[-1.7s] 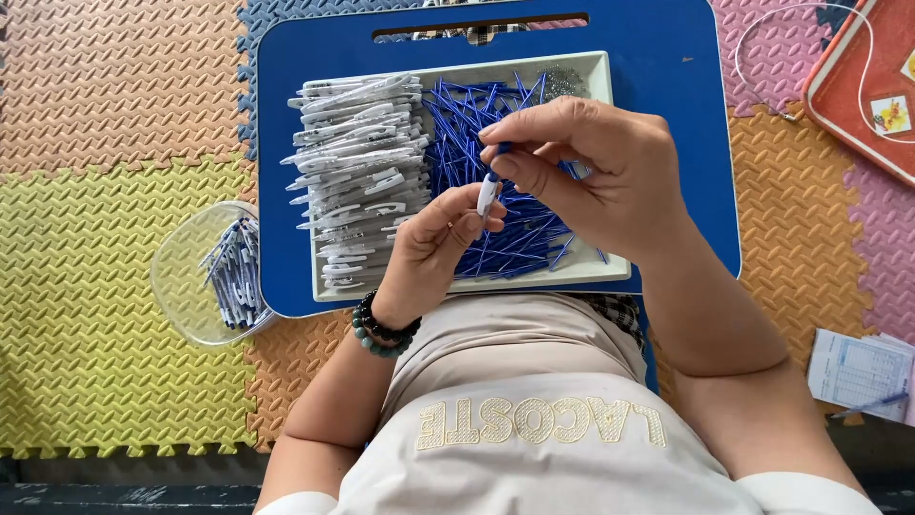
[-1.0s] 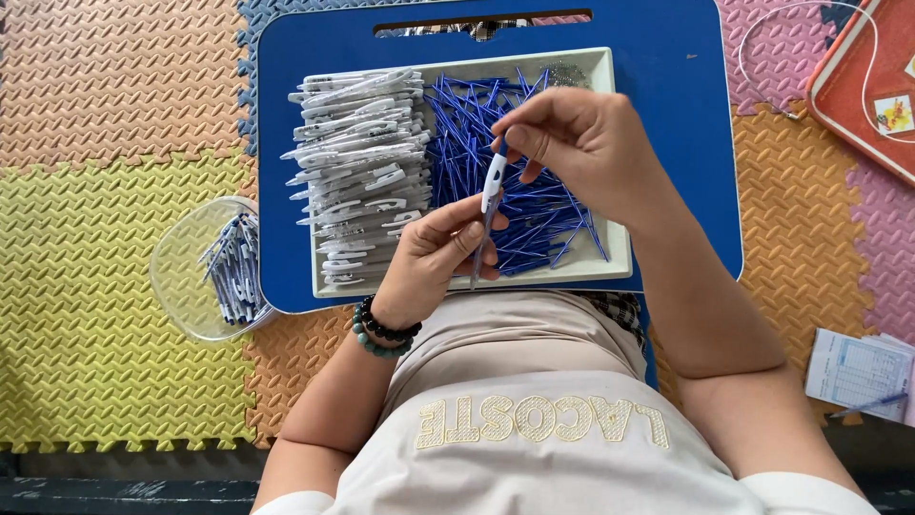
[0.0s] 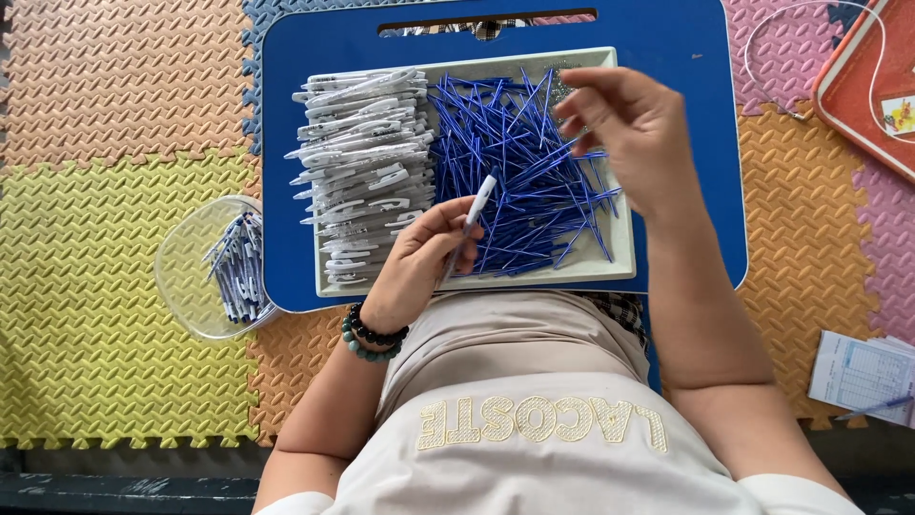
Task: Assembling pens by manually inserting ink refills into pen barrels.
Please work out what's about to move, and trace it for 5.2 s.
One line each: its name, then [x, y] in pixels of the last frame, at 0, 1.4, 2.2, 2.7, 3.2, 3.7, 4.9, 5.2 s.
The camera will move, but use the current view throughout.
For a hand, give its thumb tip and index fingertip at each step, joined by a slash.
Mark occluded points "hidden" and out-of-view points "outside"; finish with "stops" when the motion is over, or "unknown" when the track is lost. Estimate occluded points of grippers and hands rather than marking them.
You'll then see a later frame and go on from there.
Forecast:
white pen barrel: [473, 215] [424, 224] [185, 230] hidden hidden hidden hidden hidden
white pen barrel: hidden hidden hidden hidden hidden [370, 193] [485, 229] [476, 222]
left hand: [459, 230]/[477, 197] [391, 184]/[424, 171] [170, 229]/[139, 194] [185, 240]/[134, 212] [369, 209]/[373, 198] [357, 206]/[359, 183] [482, 248]/[487, 218] [474, 241]/[475, 210]
right hand: [577, 90]/[565, 77] [609, 138]/[604, 130] [601, 163]/[613, 165] [598, 170]/[605, 166] [623, 152]/[623, 155] [635, 146]/[622, 135] [505, 209]/[506, 203] [504, 205]/[495, 199]

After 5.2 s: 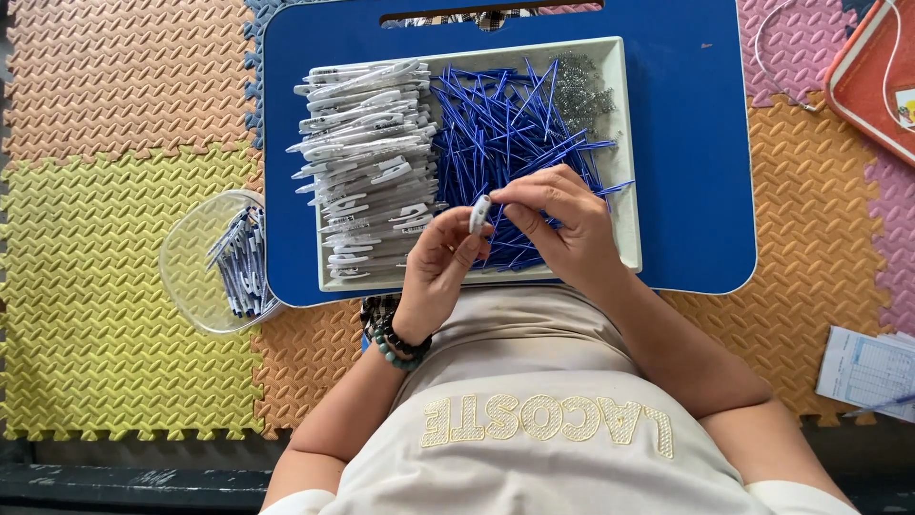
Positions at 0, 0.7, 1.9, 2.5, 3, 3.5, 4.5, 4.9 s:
blue ink refill: hidden hidden hidden [520, 145] [499, 167] [497, 173] [486, 178] [487, 182]
right hand: [505, 204]/[497, 198] [544, 162]/[563, 128] [498, 186]/[515, 172] [514, 172]/[522, 110] [500, 186]/[499, 130] [500, 166]/[488, 144] [491, 156]/[483, 168] [488, 171]/[486, 182]

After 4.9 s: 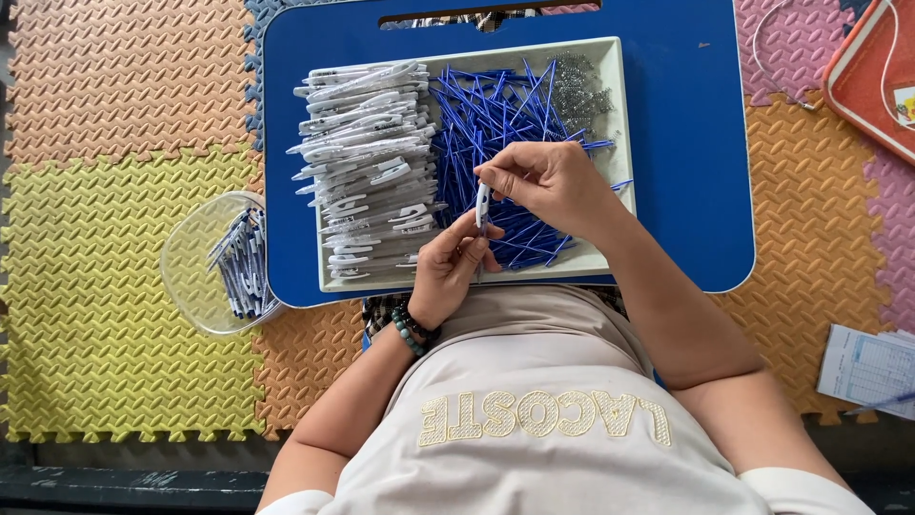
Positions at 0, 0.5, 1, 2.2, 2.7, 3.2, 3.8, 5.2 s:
white pen barrel: [482, 215] [483, 217] [482, 217] [498, 218] [492, 211] [497, 216] [494, 212] [419, 189]
left hand: [480, 241]/[480, 204] [482, 243]/[484, 207] [479, 240]/[482, 205] [486, 233]/[506, 209] [483, 213]/[510, 192] [488, 219]/[513, 198] [484, 215]/[511, 193] [411, 201]/[433, 170]
right hand: [486, 169]/[484, 181] [490, 177]/[494, 186] [488, 179]/[485, 184] [509, 199]/[507, 192] [539, 156]/[513, 146] [519, 158]/[512, 181] [508, 158]/[510, 158] [556, 126]/[552, 137]

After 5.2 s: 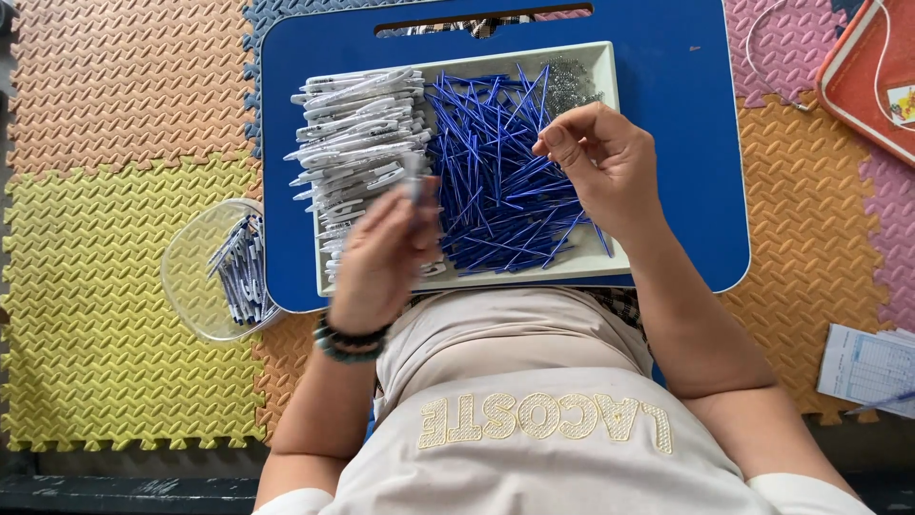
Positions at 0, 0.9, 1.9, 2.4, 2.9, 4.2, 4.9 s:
white pen barrel: hidden hidden [366, 200] [366, 202] [524, 222] [522, 203] [530, 208]
small metal spring: hidden hidden hidden hidden hidden [567, 148] [549, 177]
left hand: [407, 206]/[428, 175] [343, 210]/[344, 198] [373, 203]/[372, 194] [358, 200]/[368, 188] [512, 239]/[523, 209] stops
right hand: [548, 130]/[545, 141] [512, 170]/[513, 168] [562, 125]/[564, 130] [604, 146]/[602, 141] [595, 151]/[601, 145] [563, 141]/[572, 146] [545, 160]/[548, 164]

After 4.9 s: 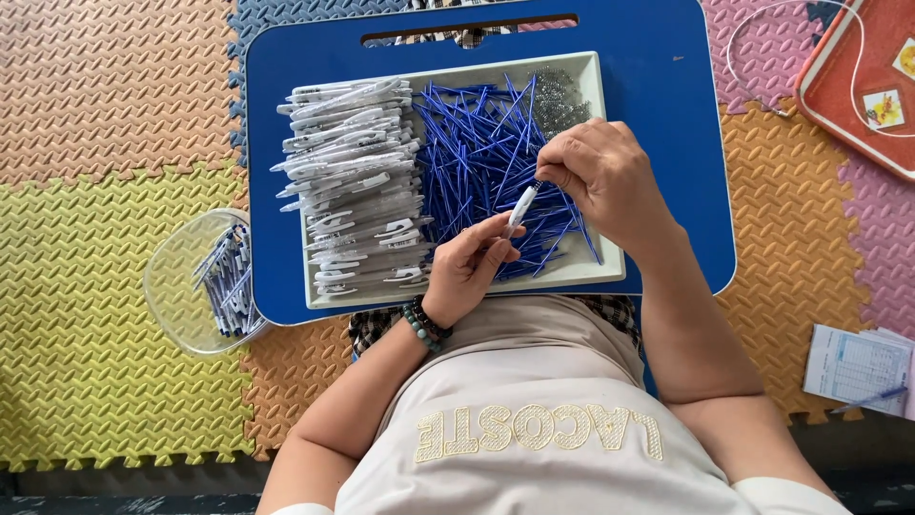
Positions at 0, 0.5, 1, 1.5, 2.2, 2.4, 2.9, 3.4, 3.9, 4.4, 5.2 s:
white pen barrel: [519, 212] [507, 212] [485, 208] [499, 209] [519, 218] [518, 217] [484, 209] [476, 201] [496, 203] stops
blue ink refill: hidden hidden hidden hidden hidden hidden hidden hidden [534, 171] [533, 166] [510, 167]
left hand: [502, 243]/[508, 210] [497, 237]/[500, 206] [487, 233]/[485, 202] [494, 238]/[495, 206] [508, 251]/[511, 218] [507, 251]/[511, 218] [481, 233]/[482, 199] [477, 228]/[475, 193] [492, 234]/[491, 204] [495, 235]/[495, 206] [496, 241]/[496, 211]
right hand: [533, 165]/[536, 169] [561, 157]/[560, 159] [571, 233]/[589, 233] [590, 181]/[582, 178] [619, 135]/[588, 142] [574, 130]/[566, 137] [539, 184]/[538, 179] [537, 187]/[540, 184] [542, 181]/[541, 116] [556, 170]/[539, 163] [511, 148]/[521, 131]

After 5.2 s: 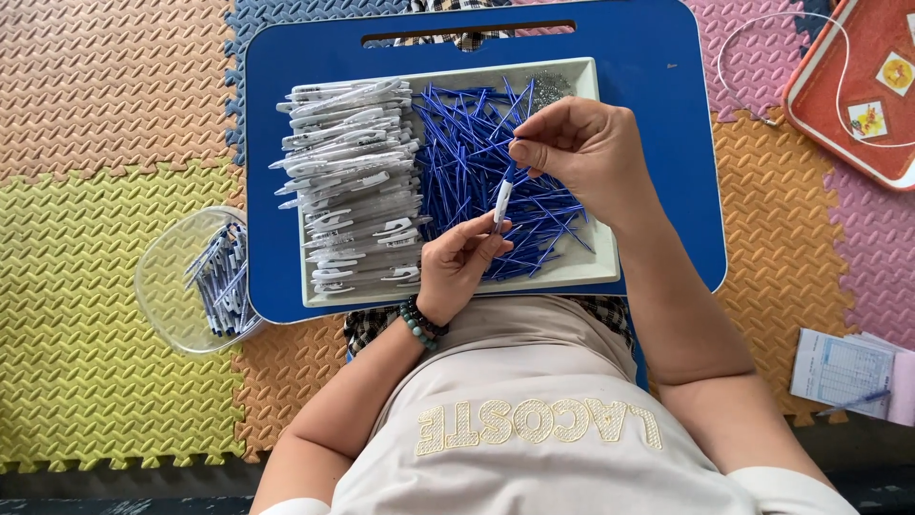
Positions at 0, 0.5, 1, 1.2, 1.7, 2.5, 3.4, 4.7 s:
blue ink refill: [512, 167] [510, 165] [514, 163] [516, 165] [514, 171] [511, 170] [534, 165] [517, 162]
right hand: [513, 149]/[523, 133] [514, 146]/[513, 142] [523, 148]/[518, 141] [525, 150]/[521, 143] [523, 153]/[526, 144] [519, 152]/[522, 143] [549, 149]/[542, 146] [528, 140]/[525, 135]

